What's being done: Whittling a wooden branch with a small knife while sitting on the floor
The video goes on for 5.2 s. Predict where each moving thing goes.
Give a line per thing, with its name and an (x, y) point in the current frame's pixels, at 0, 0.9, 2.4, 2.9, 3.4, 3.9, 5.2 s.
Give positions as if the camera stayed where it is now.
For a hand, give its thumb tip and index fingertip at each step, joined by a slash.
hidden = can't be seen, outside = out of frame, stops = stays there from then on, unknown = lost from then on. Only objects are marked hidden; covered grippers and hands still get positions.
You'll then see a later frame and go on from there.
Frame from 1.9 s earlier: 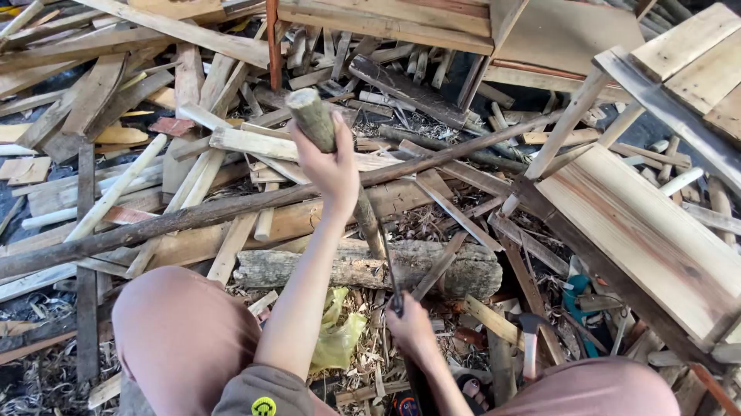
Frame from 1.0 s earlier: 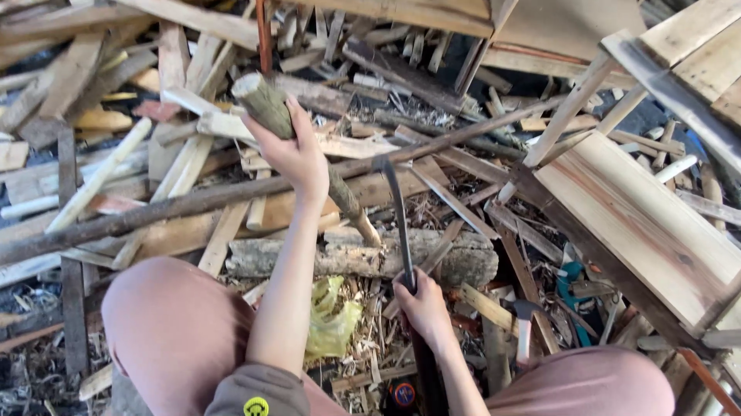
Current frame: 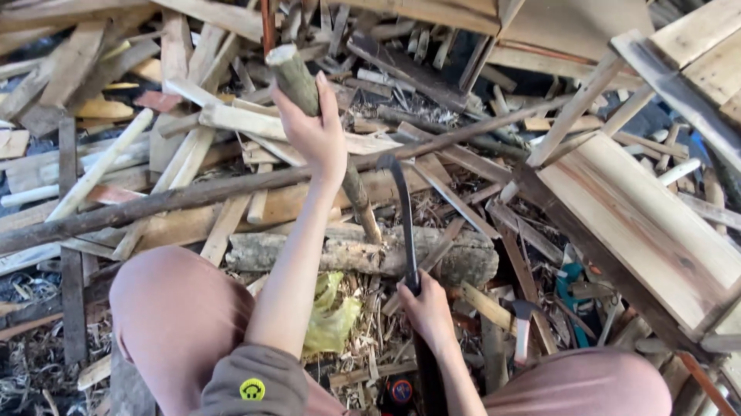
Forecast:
bark-covered wooden branch: (331, 150) (330, 153) (320, 147) (332, 137) (328, 135) (346, 151) (331, 155)
curved machete with black handle: (412, 272) (390, 283) (385, 280) (390, 286) (392, 293) (412, 270) (389, 286)
left hand: (325, 78)/(294, 69) (325, 93)/(295, 73) (313, 83)/(285, 72) (326, 69)/(303, 59) (322, 64)/(294, 51) (348, 93)/(343, 91) (329, 99)/(319, 98)
right hand: (402, 288)/(406, 289) (382, 304)/(385, 305) (378, 297)/(385, 303) (384, 303)/(390, 307) (387, 305)/(389, 314) (396, 287)/(402, 293) (381, 303)/(384, 306)

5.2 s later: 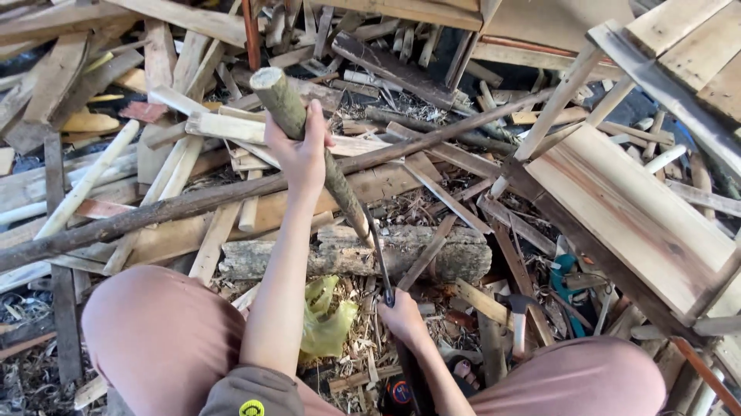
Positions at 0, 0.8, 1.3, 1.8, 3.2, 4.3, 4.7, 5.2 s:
bark-covered wooden branch: (323, 163) (324, 162) (318, 165) (336, 173) (347, 167) (367, 176) (345, 158) (340, 155)
curved machete with black handle: (388, 289) (398, 274) (398, 284) (399, 283) (404, 287) (397, 287) (396, 286) (400, 290)
left hand: (319, 107)/(309, 106) (316, 104)/(308, 106) (311, 119)/(294, 103) (334, 127)/(326, 124) (342, 116)/(331, 112) (392, 136)/(387, 136) (349, 109)/(342, 115) (341, 104)/(333, 106)
right hand: (380, 306)/(383, 309) (391, 298)/(390, 295) (390, 306)/(392, 307) (394, 305)/(392, 302) (400, 307)/(399, 309) (390, 303)/(401, 299) (389, 316)/(401, 273) (401, 323)/(405, 279)

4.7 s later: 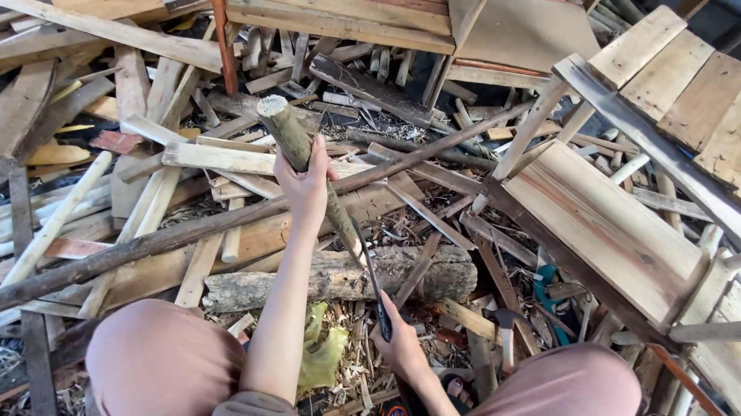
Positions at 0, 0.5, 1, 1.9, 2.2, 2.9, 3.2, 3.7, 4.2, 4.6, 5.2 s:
bark-covered wooden branch: (321, 188) (315, 186) (309, 190) (304, 184) (303, 182) (313, 197) (306, 197) (308, 199) (310, 201) (299, 204) (296, 198)
curved machete with black handle: (381, 305) (384, 311) (402, 276) (387, 301) (393, 294) (415, 283) (380, 306) (378, 311) (396, 286) (381, 294) (374, 304)
left hand: (322, 141)/(315, 146) (313, 137)/(305, 139) (305, 142)/(294, 141) (297, 140)/(278, 131) (293, 134)/(277, 127) (321, 163)/(312, 166) (306, 163)/(299, 163) (313, 171)/(306, 169) (313, 177)/(306, 182) (289, 174)/(286, 169) (280, 159)/(284, 162)
right hand: (376, 336)/(385, 292) (387, 344)/(389, 299) (392, 316)/(409, 263) (384, 329)/(389, 288) (391, 326)/(402, 273) (404, 325)/(419, 292) (377, 334)/(381, 329) (379, 336)/(385, 330) (395, 332)/(402, 297) (381, 333)/(386, 299) (376, 344)/(375, 326)

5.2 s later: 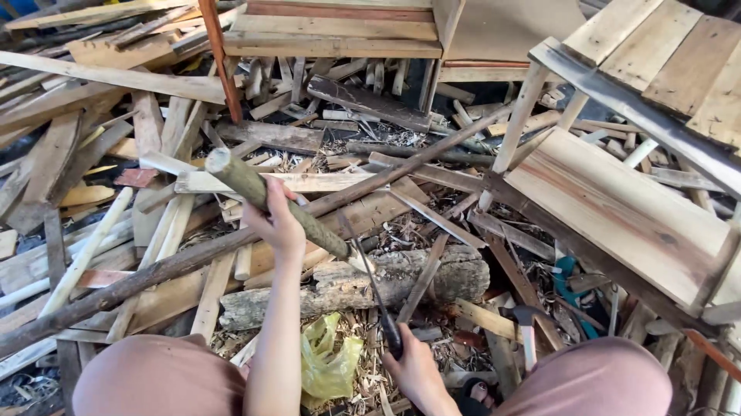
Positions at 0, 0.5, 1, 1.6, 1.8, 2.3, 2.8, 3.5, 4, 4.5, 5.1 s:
bark-covered wooden branch: (294, 216) (307, 207) (316, 200) (298, 200) (301, 199) (293, 196) (291, 196) (283, 192) (285, 193) (283, 192) (301, 206)
curved machete with black handle: (386, 315) (402, 315) (394, 316) (397, 321) (406, 304) (399, 327) (403, 312) (392, 320) (393, 286) (396, 314) (413, 275)
left hand: (276, 179)/(280, 182) (292, 176)/(293, 171) (315, 165)/(307, 157) (287, 161)/(282, 158) (289, 160)/(281, 156) (280, 161)/(260, 158) (281, 165)/(255, 160) (277, 166)/(252, 164) (277, 164)/(247, 158) (275, 165)/(244, 159) (300, 178)/(288, 172)
right hand: (389, 357)/(388, 338) (402, 344)/(406, 340) (395, 344)/(396, 344) (402, 349)/(402, 343) (407, 337)/(408, 338) (404, 357)/(401, 350) (404, 346)/(409, 316) (396, 349)/(399, 337) (395, 323)/(399, 304) (394, 345)/(393, 341) (407, 320)/(410, 305)

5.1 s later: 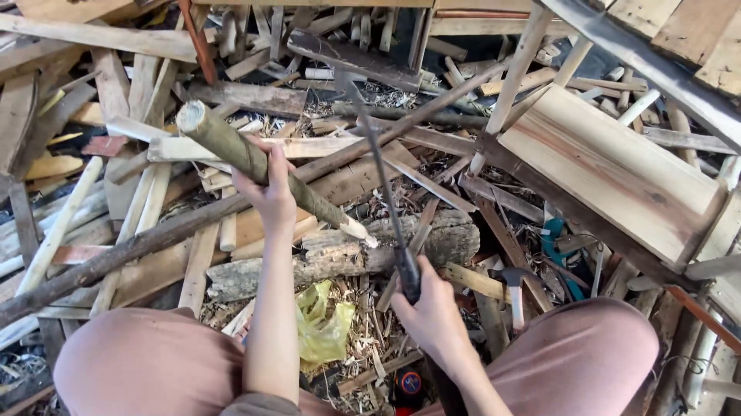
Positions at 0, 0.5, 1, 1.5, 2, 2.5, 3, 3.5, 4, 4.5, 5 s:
bark-covered wooden branch: (282, 181) (287, 184) (284, 175) (280, 177) (308, 181) (309, 184) (303, 184) (294, 191) (291, 189) (296, 186) (302, 181)
curved machete with black handle: (403, 250) (394, 290) (386, 293) (386, 290) (417, 274) (391, 289) (386, 293) (395, 300) (394, 280) (398, 274) (395, 264)
left hand: (280, 150)/(266, 144) (289, 164)/(289, 170) (298, 169)/(291, 173) (298, 167)/(293, 173) (323, 165)/(316, 161) (321, 171)/(317, 164) (315, 173)/(310, 166) (300, 171)/(297, 176) (297, 159)/(302, 166) (304, 157)/(306, 162) (315, 166)/(307, 158)
right hand: (398, 295)/(400, 279) (393, 325)/(392, 316) (387, 330)/(386, 321) (388, 331)/(389, 325) (411, 327)/(410, 317) (389, 328)/(389, 319) (389, 328)/(390, 323) (398, 329)/(404, 319) (397, 323)/(396, 310) (397, 320)/(401, 306) (394, 311)/(401, 289)

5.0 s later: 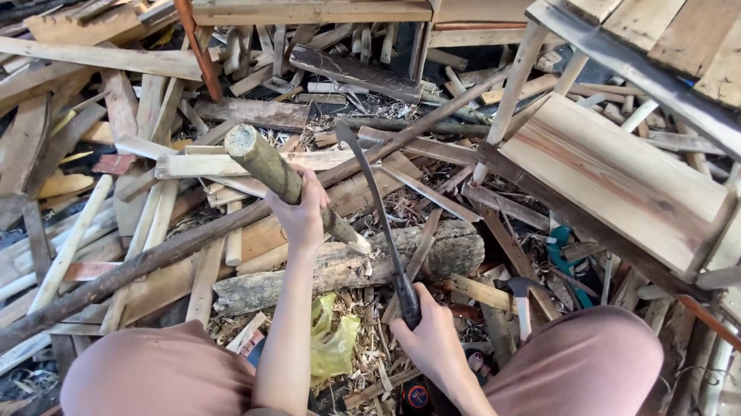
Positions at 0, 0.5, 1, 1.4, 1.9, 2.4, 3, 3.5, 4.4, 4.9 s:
bark-covered wooden branch: (304, 196) (294, 195) (279, 193) (284, 174) (302, 158) (310, 176) (295, 186) (279, 195) (300, 191) (289, 190)
curved machete with black handle: (399, 274) (396, 276) (393, 275) (395, 297) (396, 301) (405, 282) (389, 268) (406, 271) (392, 279) (383, 297)
left hand: (316, 181)/(308, 174) (304, 184)/(293, 164) (288, 178)/(279, 177) (285, 144)/(281, 146) (297, 120)/(291, 121) (325, 165)/(320, 163) (309, 181)/(303, 182) (287, 185)/(280, 193) (291, 151)/(288, 150) (270, 147)/(268, 148)
right hand: (400, 322)/(407, 299) (398, 314)/(400, 294) (393, 308)/(393, 305) (392, 326)/(399, 317) (402, 331)/(404, 325) (406, 318)/(408, 298) (389, 305)/(398, 255) (401, 312)/(415, 255) (392, 321)/(398, 315) (391, 337)/(398, 321)

